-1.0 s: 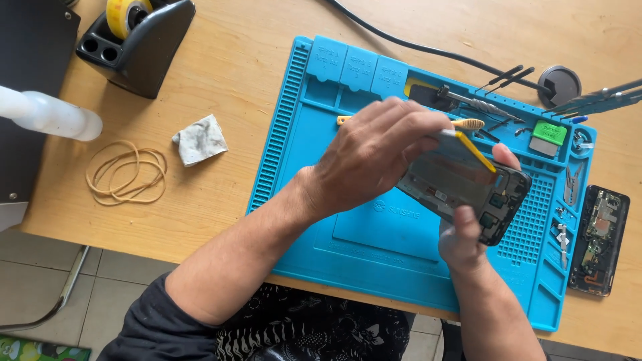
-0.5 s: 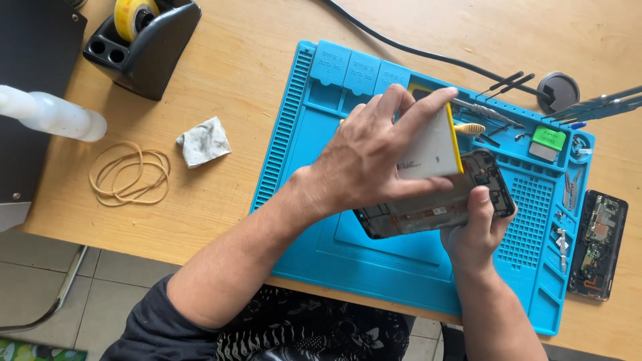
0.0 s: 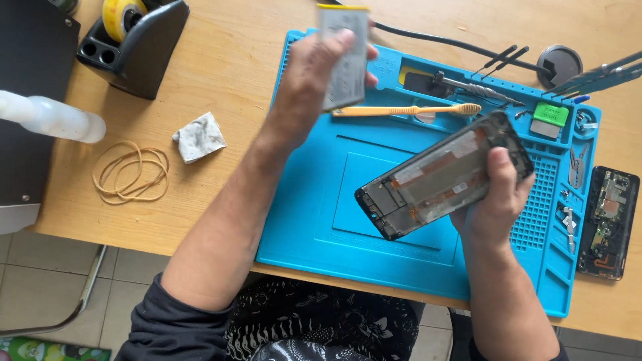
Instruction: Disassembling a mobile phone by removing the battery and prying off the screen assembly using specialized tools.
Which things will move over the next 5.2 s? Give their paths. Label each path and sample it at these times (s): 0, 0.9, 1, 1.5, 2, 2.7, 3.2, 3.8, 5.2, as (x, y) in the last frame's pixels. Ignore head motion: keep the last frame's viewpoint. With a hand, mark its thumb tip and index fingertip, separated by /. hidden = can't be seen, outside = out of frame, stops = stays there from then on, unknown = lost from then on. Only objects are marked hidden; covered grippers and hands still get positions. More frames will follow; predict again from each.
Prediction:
silver phone battery with yellow edge: (343, 57) (407, 136) (419, 137) outside (614, 240) stops
black phone frame with screen: (443, 176) (381, 209) (381, 209) (381, 209) (381, 209) (381, 220) (382, 228) (465, 331) (495, 318)
left hand: (345, 39)/(373, 26) (432, 144)/(423, 133) (443, 155)/(434, 120) (396, 84)/(397, 73) (378, 135)/(381, 121) (386, 214)/(370, 162) (344, 217)/(334, 177) outside outside/(422, 339)
right hand: (499, 155)/(485, 147) (425, 152)/(426, 139) (434, 151)/(438, 140) outside (633, 261)/outside (437, 324)/(430, 317) (437, 323)/(461, 278) (573, 335)/(554, 252) (582, 310)/(569, 272)

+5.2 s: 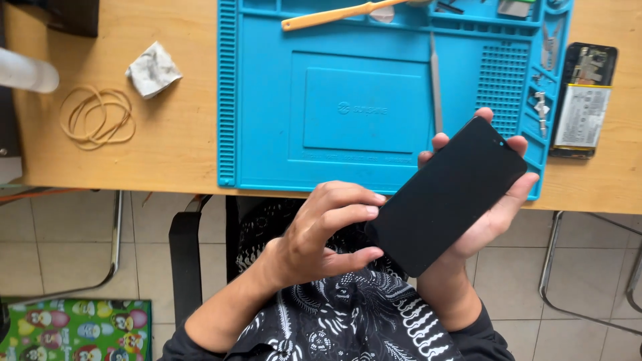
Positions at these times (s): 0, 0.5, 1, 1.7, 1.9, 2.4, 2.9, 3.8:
black phone frame with screen: (448, 196) (424, 212) (432, 199) (430, 192) (413, 179) (415, 182) (411, 177) (431, 188)
left hand: (381, 253)/(372, 213) (382, 279)/(356, 203) (362, 251)/(350, 193) (337, 222)/(369, 192) (320, 196)/(371, 201) (384, 195)/(373, 160) (403, 191)/(394, 191) (387, 216)/(382, 183)
right hand: (529, 177)/(516, 143) (494, 179)/(467, 153) (523, 187)/(500, 156) (494, 193)/(497, 138) (458, 198)/(448, 149) (461, 200)/(414, 148) (464, 209)/(406, 144) (453, 192)/(426, 151)

